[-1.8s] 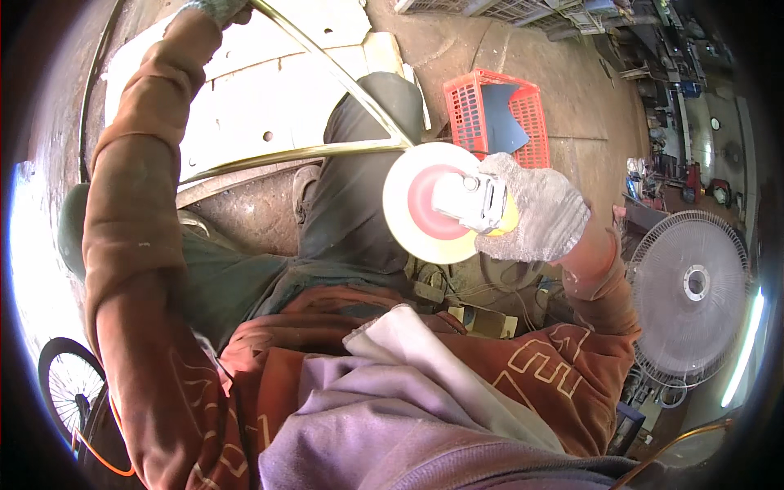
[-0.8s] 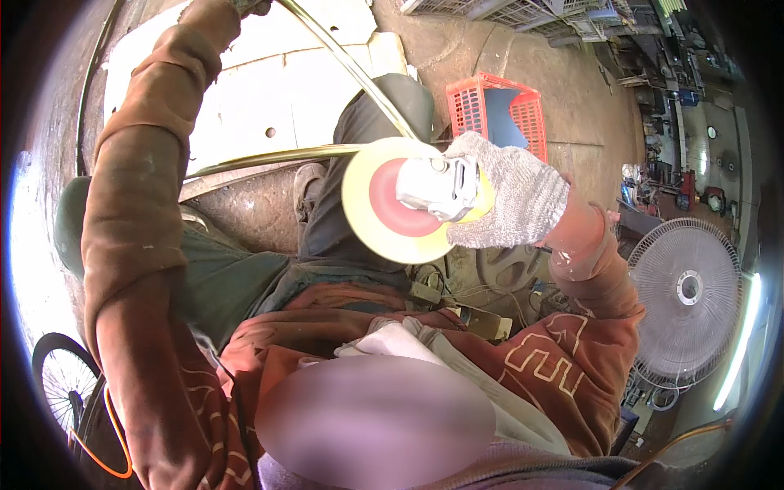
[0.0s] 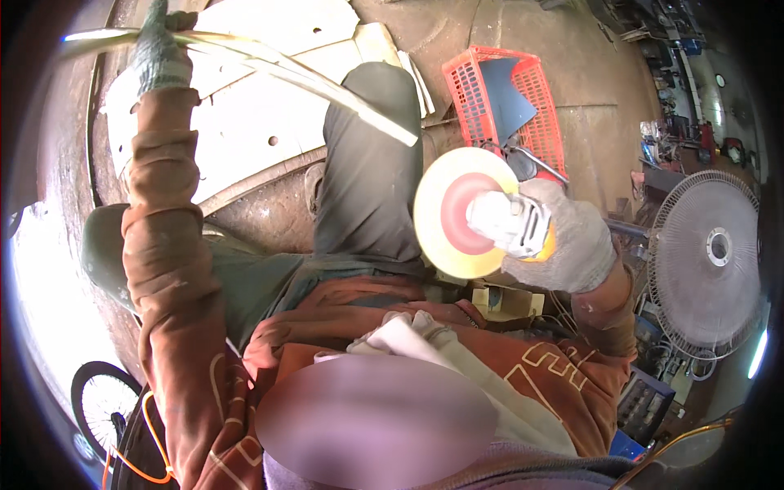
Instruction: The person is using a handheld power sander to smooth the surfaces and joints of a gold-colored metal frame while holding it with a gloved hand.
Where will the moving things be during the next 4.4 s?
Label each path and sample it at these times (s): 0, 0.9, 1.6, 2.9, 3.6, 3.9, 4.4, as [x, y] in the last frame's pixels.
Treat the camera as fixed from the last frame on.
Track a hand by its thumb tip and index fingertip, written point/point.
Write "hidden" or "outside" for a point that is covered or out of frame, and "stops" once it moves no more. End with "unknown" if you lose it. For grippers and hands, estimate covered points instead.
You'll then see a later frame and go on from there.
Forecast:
yellow handheld disc sander: [492, 218] [453, 184] [484, 224] [448, 229] [438, 229] [433, 237] [416, 226]
gold tubular metal frame: [270, 64] [264, 60] [267, 93] [277, 98] [284, 87] [283, 83] [280, 81]
left hand: [161, 3]/[172, 15] [174, 6]/[182, 22] [136, 43]/[174, 14] [143, 60]/[168, 35] [145, 29]/[182, 15] [141, 42]/[169, 27] [142, 39]/[180, 10]
right hand: [511, 255]/[524, 193] [483, 210]/[483, 154] [500, 258]/[515, 198] [476, 260]/[475, 199] [469, 252]/[464, 193] [469, 263]/[462, 206] [450, 251]/[445, 196]

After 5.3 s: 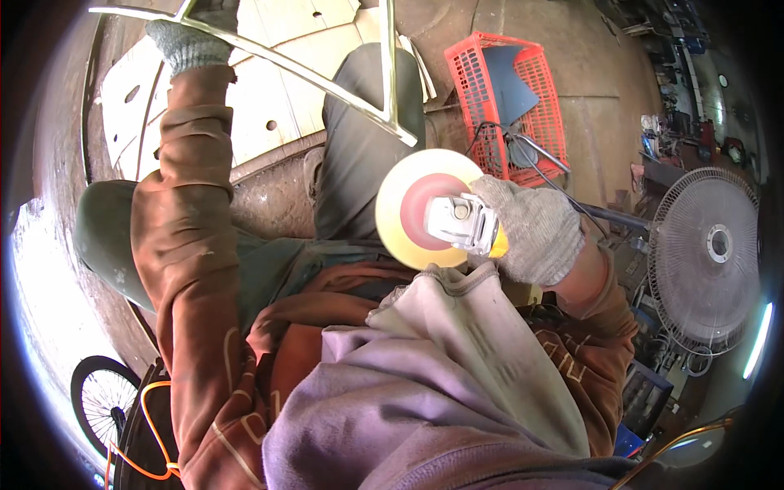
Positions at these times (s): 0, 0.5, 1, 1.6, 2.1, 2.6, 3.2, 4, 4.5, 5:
yellow handheld disc sander: [451, 218] [446, 205] [443, 192] [449, 195] [445, 198] [440, 198] [476, 215] [448, 195] [442, 178] [455, 160]
gold tubular metal frame: [288, 64] [292, 64] [286, 66] [277, 72] [274, 77] [277, 75] [274, 55] [279, 67] stops
left hand: [147, 28]/outside [154, 31]/outside [154, 22]/outside [154, 26]/outside [177, 14]/[182, 29] [183, 15]/[188, 28] outside [193, 22]/[197, 27] [200, 17]/[202, 23] [202, 14]/[203, 25]
right hand: [477, 247]/[479, 185] [472, 231]/[469, 169] [470, 218]/[469, 165] [473, 224]/[476, 170] [472, 225]/[473, 170] [468, 224]/[464, 168] [498, 250]/[509, 187] [478, 213]/[479, 166] [478, 201]/[469, 146] [488, 186]/[477, 128]

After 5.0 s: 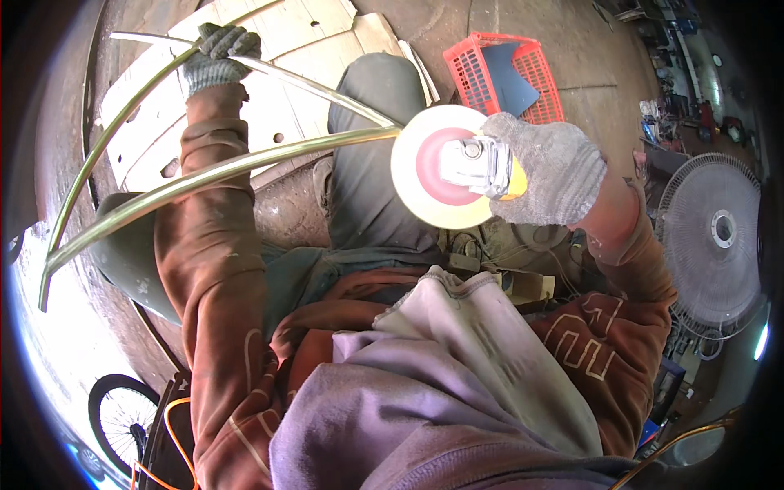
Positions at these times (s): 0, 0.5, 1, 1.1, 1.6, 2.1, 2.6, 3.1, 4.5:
yellow handheld disc sander: [468, 165] [474, 141] [478, 131] [474, 132] [466, 132] [471, 157] [456, 178] [498, 192] [475, 72]
gold tubular metal frame: [287, 76] [286, 76] [288, 79] [288, 79] [289, 77] [288, 77] [287, 77] [286, 77] [114, 151]
right hand: [501, 189]/[487, 133] [506, 171]/[496, 110] [505, 161]/[496, 95] [502, 160]/[494, 95] [499, 160]/[479, 93] [502, 185]/[487, 121] [491, 196]/[480, 147] [525, 228]/[522, 165] [466, 84]/[443, 73]

